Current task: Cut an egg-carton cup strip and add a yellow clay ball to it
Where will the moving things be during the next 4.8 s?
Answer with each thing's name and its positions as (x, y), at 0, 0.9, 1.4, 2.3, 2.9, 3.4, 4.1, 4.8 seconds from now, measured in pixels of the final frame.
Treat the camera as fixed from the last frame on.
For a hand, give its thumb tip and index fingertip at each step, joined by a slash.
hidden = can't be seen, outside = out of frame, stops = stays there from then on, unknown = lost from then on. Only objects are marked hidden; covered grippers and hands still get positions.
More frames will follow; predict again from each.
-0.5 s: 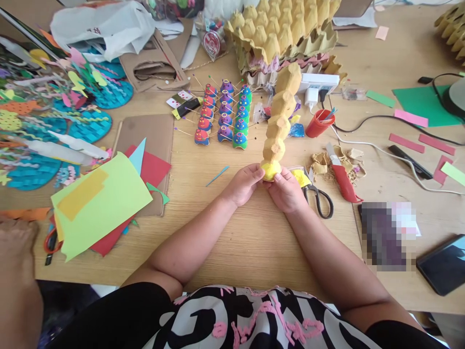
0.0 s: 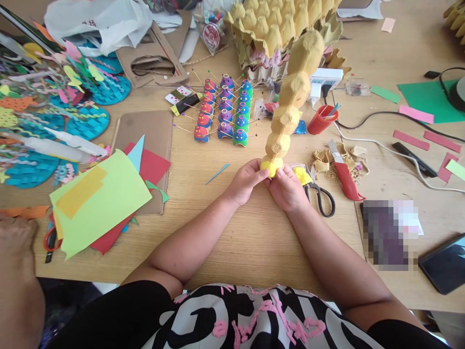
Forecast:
egg-carton strip with yellow clay tip: (288, 112) (286, 108) (291, 103) (293, 104) (296, 106) (284, 117) (277, 127) (277, 128)
left hand: (271, 168)/(266, 172) (268, 164)/(265, 173) (269, 167)/(270, 173) (270, 172)/(274, 173) (271, 170)/(274, 174) (263, 156)/(263, 172) (267, 160)/(265, 174) (267, 165)/(263, 172)

